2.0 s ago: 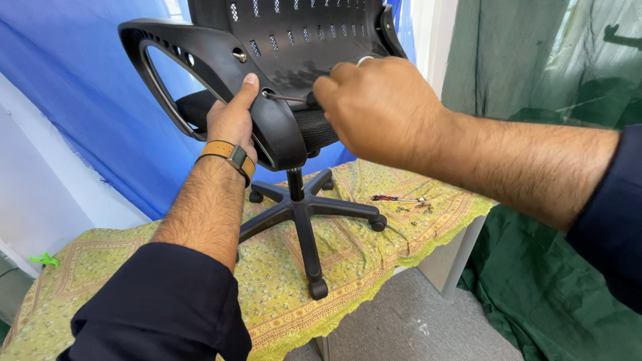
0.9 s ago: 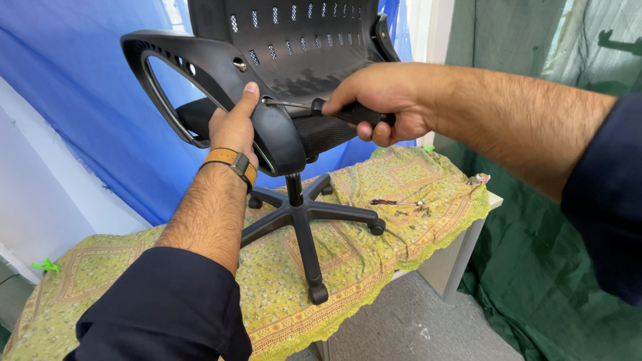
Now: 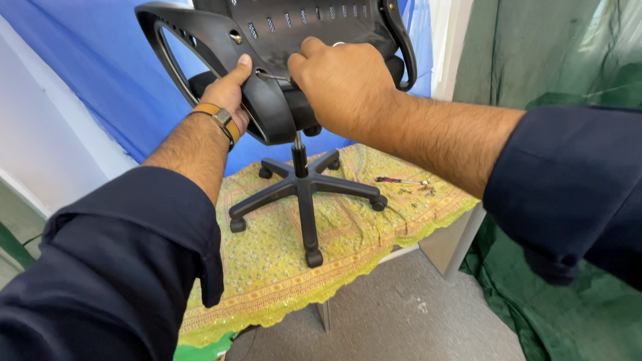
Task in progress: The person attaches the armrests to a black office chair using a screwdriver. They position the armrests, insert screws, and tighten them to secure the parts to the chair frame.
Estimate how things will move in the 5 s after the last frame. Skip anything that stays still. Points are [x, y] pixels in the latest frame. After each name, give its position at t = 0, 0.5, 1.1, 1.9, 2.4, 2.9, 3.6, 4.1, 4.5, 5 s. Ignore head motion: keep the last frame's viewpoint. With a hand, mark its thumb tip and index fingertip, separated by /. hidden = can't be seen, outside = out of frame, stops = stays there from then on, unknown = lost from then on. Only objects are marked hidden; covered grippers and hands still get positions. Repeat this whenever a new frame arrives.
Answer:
black-handled screwdriver: [293, 80] [307, 85] [305, 80] [288, 78] [279, 76] [294, 84] [295, 87] [294, 89] [290, 81] [287, 85]
small metal screw: [260, 72] [256, 77] [256, 78] [246, 72] [242, 72] stops
left hand: [244, 55]/[253, 67] [238, 58]/[247, 66] [236, 59]/[243, 69] [234, 54]/[238, 65] [232, 56]/[235, 68] [231, 58]/[234, 72] [230, 60]/[226, 79] [230, 60]/[223, 79] [231, 59]/[228, 75] [228, 62]/[229, 75]
right hand: [324, 91]/[313, 75] [321, 99]/[327, 76] [317, 88]/[318, 76] [294, 81]/[308, 74] [320, 88]/[310, 76] [299, 84]/[309, 96] [306, 94]/[310, 99] [314, 104]/[303, 82] [303, 83]/[307, 93] [303, 90]/[308, 84]

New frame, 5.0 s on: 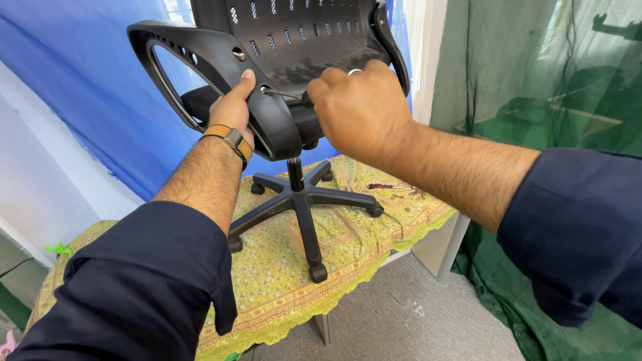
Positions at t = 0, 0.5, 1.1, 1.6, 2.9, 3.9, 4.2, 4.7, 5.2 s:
black-handled screwdriver: [306, 98] [317, 92] [319, 89] [312, 97] [313, 71] [316, 58] [313, 59] [317, 50] [322, 52]
small metal screw: [265, 89] [265, 89] [263, 90] [261, 90] [282, 86] stops
small metal screw: [240, 55] [240, 55] [240, 55] [240, 55] [240, 55] [258, 44] stops
left hand: [248, 72]/[246, 84] [247, 69]/[242, 83] [246, 72]/[241, 88] [244, 70]/[243, 84] [215, 34]/[241, 37] [217, 36]/[245, 39] [219, 38]/[247, 41] stops
right hand: [321, 104]/[327, 98] [336, 104]/[328, 86] [329, 84]/[339, 87] [326, 103]/[333, 98] [327, 88]/[332, 68] [328, 63]/[332, 58] [323, 53]/[330, 57] [335, 65]/[334, 46] [343, 63]/[340, 46]

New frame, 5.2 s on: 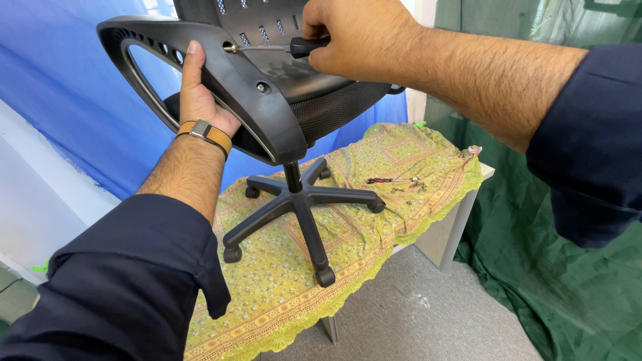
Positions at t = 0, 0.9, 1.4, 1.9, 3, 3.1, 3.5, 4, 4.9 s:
black-handled screwdriver: [299, 47] [300, 47] [295, 56] [297, 78] [406, 215] [421, 273] outside outside outside
left hand: [192, 44]/[219, 45] [189, 42]/[218, 43] [194, 42]/[222, 44] [195, 44]/[223, 47] [265, 201]/[275, 203] [272, 247]/[282, 250] [270, 344]/[278, 348] [261, 354]/[272, 355] outside
right hand: [322, 57]/[317, 40] [308, 50]/[319, 49] [303, 56]/[327, 67] [303, 66]/[308, 96] [396, 237]/[407, 241] [413, 289]/[423, 294] outside outside outside

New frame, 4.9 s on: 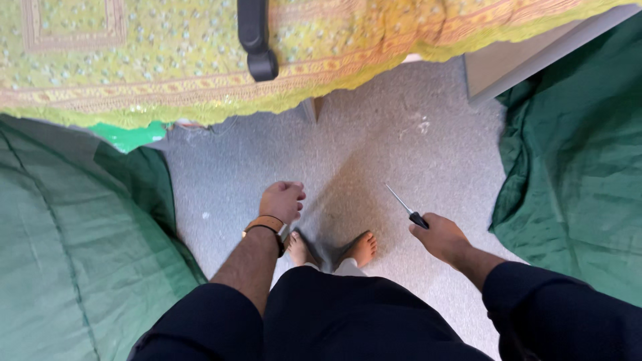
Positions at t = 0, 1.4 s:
black-handled screwdriver: [414, 216] [334, 184]
left hand: [300, 184]/[301, 189] [326, 202]/[326, 205]
right hand: [412, 227]/[422, 232] [331, 189]/[334, 189]

